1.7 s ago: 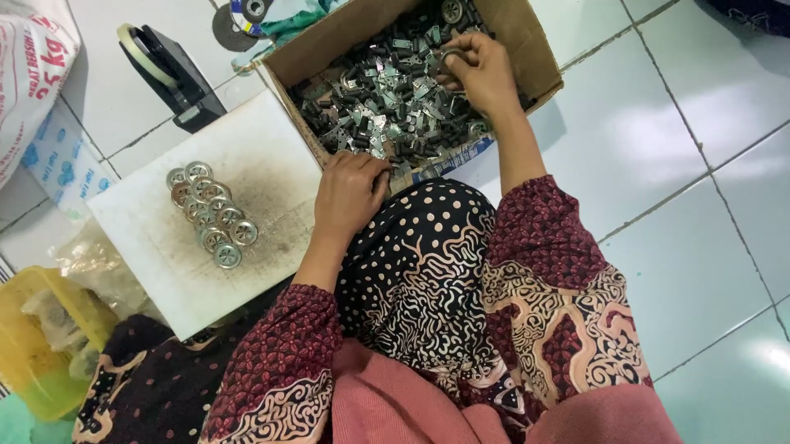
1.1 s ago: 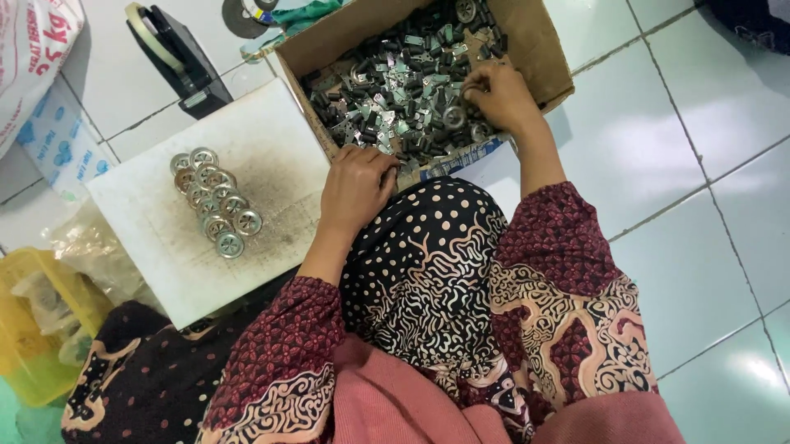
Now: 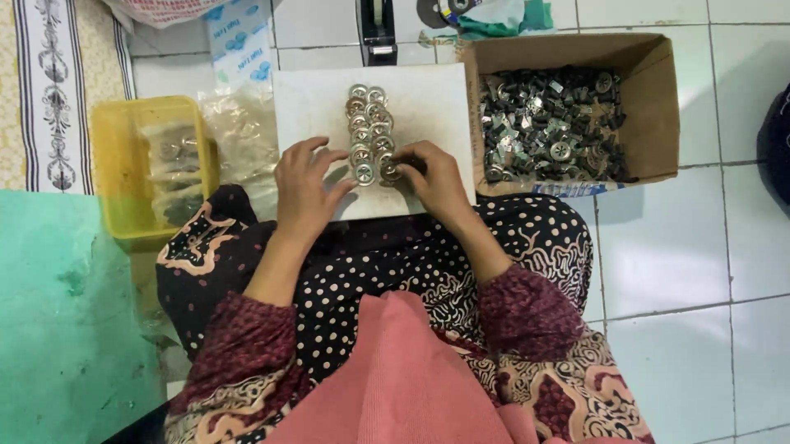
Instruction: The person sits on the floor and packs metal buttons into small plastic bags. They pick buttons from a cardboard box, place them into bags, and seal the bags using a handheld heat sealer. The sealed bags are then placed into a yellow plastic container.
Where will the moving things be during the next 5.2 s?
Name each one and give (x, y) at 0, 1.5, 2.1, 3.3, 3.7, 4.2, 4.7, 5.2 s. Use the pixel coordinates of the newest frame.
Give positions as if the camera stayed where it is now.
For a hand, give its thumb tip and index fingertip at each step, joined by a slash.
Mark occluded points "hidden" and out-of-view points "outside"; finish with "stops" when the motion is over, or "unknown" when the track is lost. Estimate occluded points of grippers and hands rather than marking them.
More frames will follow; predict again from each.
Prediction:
small clear plastic bag: (241, 142) (241, 142) (262, 148) (209, 131) (238, 124) (248, 165) (224, 119) (242, 40)
bunch of clear plastic bags: (241, 148) (241, 148) (241, 148) (192, 132) (217, 122) (226, 164) (130, 150) (239, 128)
left hand: (354, 181)/(346, 157) (103, 124)/(101, 115) (86, 118)/(72, 109) (179, 115)/(226, 125) (207, 147)/(218, 151) (248, 184)/(234, 179) (123, 177)/(146, 167) (225, 132)/(163, 94)
right hand: (397, 167)/(394, 154) (254, 125)/(242, 113) (250, 112)/(235, 105) (225, 119)/(213, 109) (274, 117)/(272, 116) (224, 159)/(230, 124) (235, 84)/(236, 77) (265, 7)/(265, 2)

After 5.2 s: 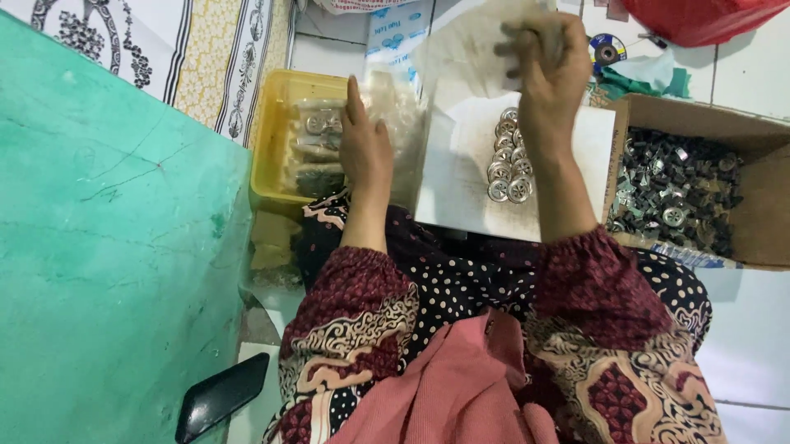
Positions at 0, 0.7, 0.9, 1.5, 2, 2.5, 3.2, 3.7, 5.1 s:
small clear plastic bag: (481, 52) (510, 255) (491, 310) (532, 236) (442, 249) (456, 254) (498, 234) (513, 216) (558, 239)
bunch of clear plastic bags: (393, 123) (502, 180) stops
left hand: (379, 124)/(346, 78) (413, 209)/(466, 218) (497, 246)/(498, 247) (517, 261)/(512, 258) (498, 270)/(490, 279) (514, 305)/(499, 285) (488, 248)/(486, 244) (497, 211)/(492, 207) (542, 227)/(538, 216)
right hand: (524, 29)/(528, 25) (492, 299)/(490, 298) (482, 394)/(476, 364) (580, 297)/(552, 272) (510, 272)/(498, 275) (504, 277)/(500, 272) (531, 219)/(542, 204) (523, 199)/(536, 189) (556, 215)/(575, 200)

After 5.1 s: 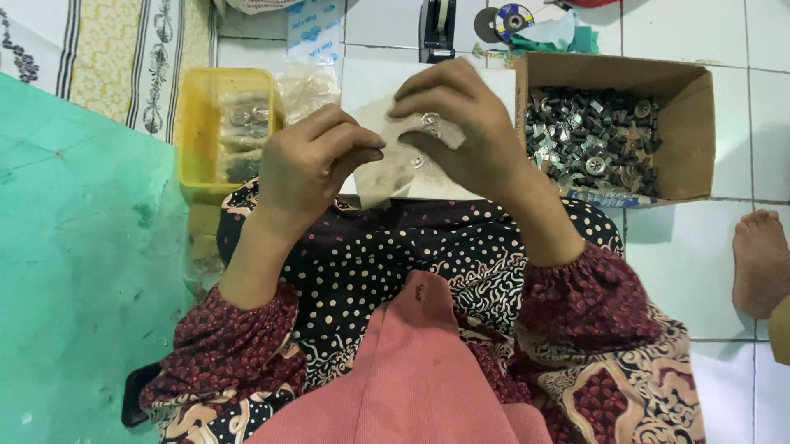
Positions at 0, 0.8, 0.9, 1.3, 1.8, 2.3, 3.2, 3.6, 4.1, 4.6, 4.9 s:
small clear plastic bag: (385, 150) (386, 139) (388, 139) (391, 149) (384, 150) (377, 141) (422, 159) (404, 159) (379, 146) (408, 147) (432, 152)
round metal button: hidden (435, 130) (436, 128) (436, 95) (435, 81) hidden hidden hidden hidden hidden hidden
round metal button: (417, 160) (417, 160) (417, 160) (417, 160) (417, 160) (413, 149) (499, 98) (427, 111) hidden hidden hidden
left hand: (383, 147)/(378, 138) (385, 141)/(388, 134) (381, 136)/(389, 130) (397, 137)/(395, 135) (382, 138)/(382, 137) (371, 135)/(370, 131) (433, 138)/(434, 149) (402, 139)/(399, 147) (374, 133)/(371, 143) (401, 131)/(400, 143) (429, 136)/(427, 146)
right hand: (393, 134)/(392, 112) (428, 140)/(435, 119) (433, 138)/(437, 114) (437, 93)/(435, 80) (428, 76)/(424, 68) (413, 165)/(410, 130) (504, 98)/(517, 72) (417, 114)/(406, 104) (409, 161)/(416, 125) (415, 160)/(424, 133) (413, 151)/(424, 133)

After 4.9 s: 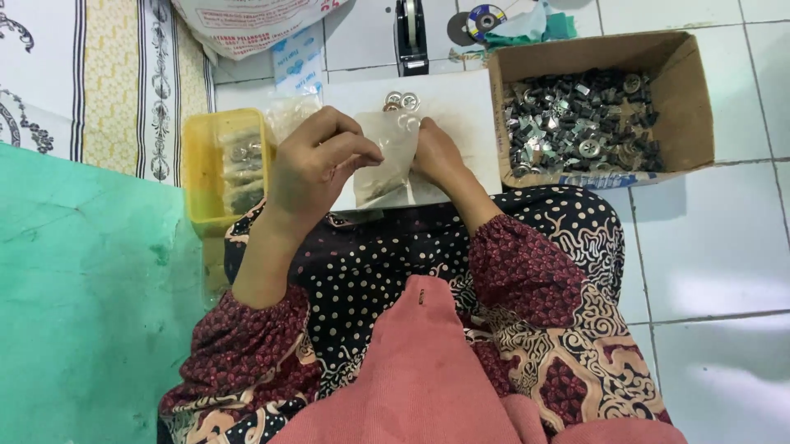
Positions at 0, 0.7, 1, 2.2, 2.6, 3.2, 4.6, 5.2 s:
small clear plastic bag: (386, 158) (385, 165) (371, 165) (379, 147) (383, 145) (388, 170) (390, 151) (397, 172)
round metal button: hidden hidden hidden (408, 111) (413, 118) (392, 119) hidden hidden
round metal button: (410, 100) (410, 100) (410, 100) (410, 100) (410, 100) hidden (442, 131) (392, 128)
left hand: (382, 144)/(380, 153) (375, 150)/(372, 161) (366, 153)/(362, 159) (356, 144)/(352, 141) (364, 136)/(367, 136) (381, 145)/(379, 148) (375, 136)/(377, 147) (390, 153)/(387, 152)
right hand: (395, 160)/(404, 142) (396, 165)/(401, 143) (404, 170)/(409, 153) (418, 120)/(397, 99) (427, 128)/(410, 112) (402, 110)/(396, 100) (448, 134)/(438, 121) (408, 122)/(380, 101)

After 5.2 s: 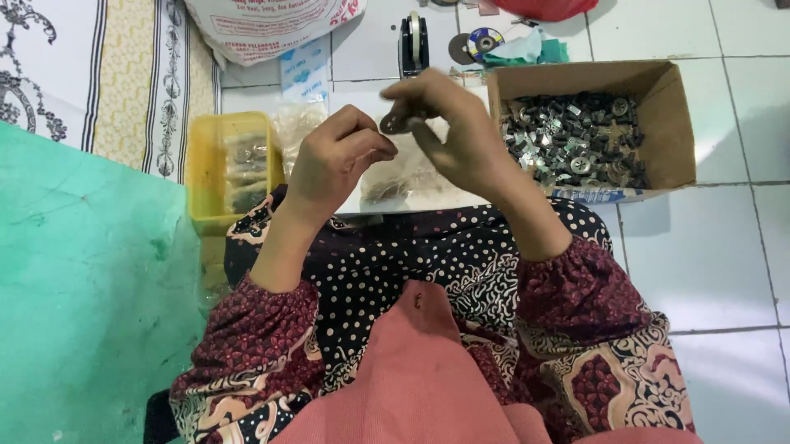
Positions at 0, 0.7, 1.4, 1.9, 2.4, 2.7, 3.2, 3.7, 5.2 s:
small clear plastic bag: (397, 166) (376, 146) (383, 148) (392, 159) (378, 159) (384, 125) (424, 154) stops
round metal button: (405, 113) (410, 121) (423, 135) (401, 107) hidden hidden hidden hidden hidden
left hand: (392, 149)/(389, 146) (359, 136)/(362, 144) (367, 133)/(373, 140) (377, 147)/(376, 144) (367, 147)/(364, 148) (382, 192)/(365, 149) (375, 199)/(356, 173) (372, 180)/(363, 177) (422, 173)/(401, 135)
right hand: (410, 117)/(386, 95) (391, 153)/(393, 138) (426, 142)/(420, 132) (400, 102)/(397, 89) (379, 165)/(383, 150) (389, 131)/(389, 124) (453, 126)/(457, 123) (455, 129)/(463, 125) (439, 113)/(438, 109)

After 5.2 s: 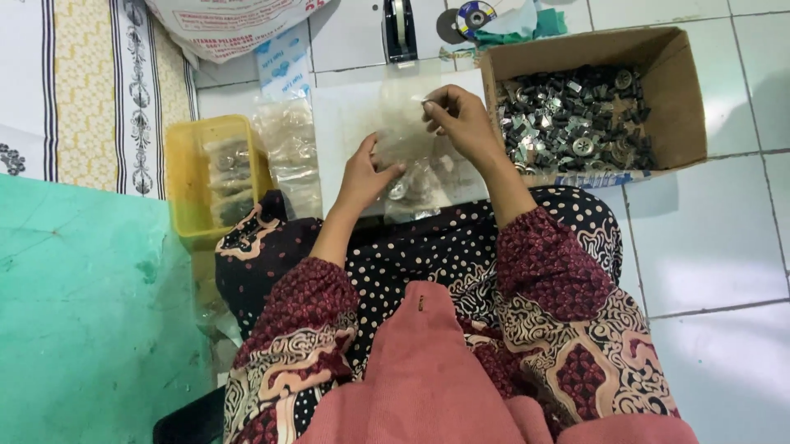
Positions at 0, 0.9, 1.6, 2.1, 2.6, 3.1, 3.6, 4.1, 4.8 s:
left hand: (412, 171)/(386, 131) (399, 146)/(390, 116) (410, 188)/(403, 168) (396, 126)/(394, 115) (389, 119)/(378, 100) (373, 112)/(380, 112) (391, 129)/(377, 104) (389, 121)/(378, 113) (391, 135)/(378, 110)
right hand: (425, 107)/(424, 102) (423, 213)/(419, 198) (383, 162)/(366, 132) (402, 94)/(407, 74) (417, 120)/(427, 71) (425, 109)/(417, 106) (412, 127)/(417, 94) (414, 117)/(414, 108) (416, 133)/(416, 108)

